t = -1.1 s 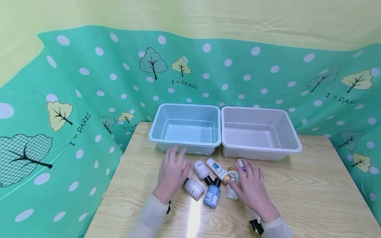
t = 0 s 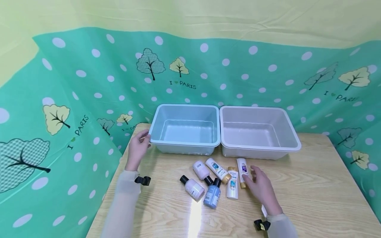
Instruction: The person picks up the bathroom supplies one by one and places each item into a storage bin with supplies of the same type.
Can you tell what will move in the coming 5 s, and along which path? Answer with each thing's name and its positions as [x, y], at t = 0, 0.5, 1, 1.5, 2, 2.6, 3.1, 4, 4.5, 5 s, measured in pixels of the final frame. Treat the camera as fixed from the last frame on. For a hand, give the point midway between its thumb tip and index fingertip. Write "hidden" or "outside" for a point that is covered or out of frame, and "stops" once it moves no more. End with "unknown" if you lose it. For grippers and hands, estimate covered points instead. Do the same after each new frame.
white shampoo bottle with purple label and gold cap: [243, 173] [243, 173] [242, 173] [243, 174] [244, 175] [239, 172] [233, 155] [195, 107] [186, 113] [192, 128]
right hand: [247, 171] [244, 173] [242, 175] [245, 175] [245, 175] [242, 171] [234, 155] [195, 107] [186, 113] [189, 124]

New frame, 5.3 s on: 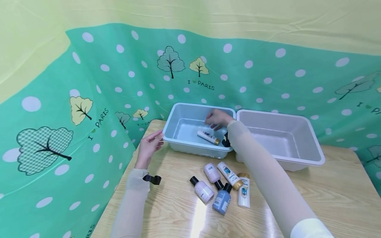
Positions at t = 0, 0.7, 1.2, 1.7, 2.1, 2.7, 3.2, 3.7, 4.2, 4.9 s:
right hand: [204, 121] [212, 119] [232, 141] [246, 165] [248, 177] [247, 186] [243, 186] [247, 185] stops

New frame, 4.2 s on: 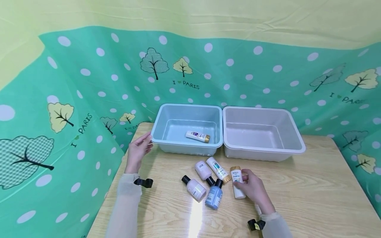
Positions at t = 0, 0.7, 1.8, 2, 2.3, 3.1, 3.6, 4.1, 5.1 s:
white shampoo bottle with blue label and gold cap: [238, 182] [238, 183] [232, 165] [230, 155] [222, 137] [195, 108] [189, 116] [181, 133] [181, 133]
right hand: [238, 179] [237, 179] [232, 159] [231, 148] [224, 131] [194, 105] [188, 116] [192, 120] [197, 115]

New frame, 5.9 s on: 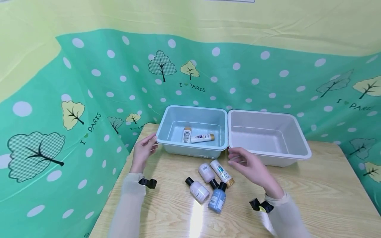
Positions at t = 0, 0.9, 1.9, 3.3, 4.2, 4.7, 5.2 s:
white shampoo bottle with teal label and gold cap: [222, 173] [222, 173] [221, 173] [223, 173] [227, 175] [227, 172] [222, 162]
right hand: [227, 158] [228, 171] [225, 172] [225, 175] [231, 173] [231, 171] [228, 160]

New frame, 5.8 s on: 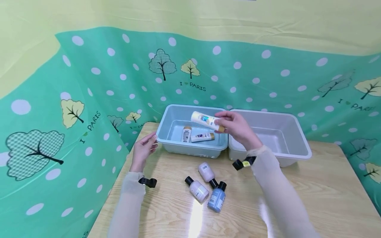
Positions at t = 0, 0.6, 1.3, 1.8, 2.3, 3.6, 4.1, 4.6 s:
white shampoo bottle with teal label and gold cap: [208, 122] [195, 113] [197, 134] stops
left hand: [152, 134] [153, 134] [152, 134] [152, 134] [153, 134] [163, 155] [175, 164] [186, 169]
right hand: [213, 119] [198, 111] [198, 118] [203, 113] [212, 120] [238, 166] [250, 167] [285, 156]

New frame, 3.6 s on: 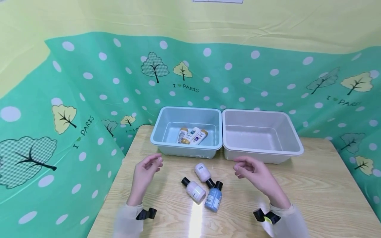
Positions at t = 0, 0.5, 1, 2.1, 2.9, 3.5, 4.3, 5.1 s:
pale pink bottle with black cap: [194, 190] [194, 190] [194, 190] [195, 190] [200, 194] [199, 194] [210, 168] [235, 125]
left hand: [158, 157] [170, 165] [182, 170] [189, 180] [189, 186] [188, 187] [196, 162] [221, 117]
right hand: [232, 165] [244, 165] [278, 153] [300, 147] stops

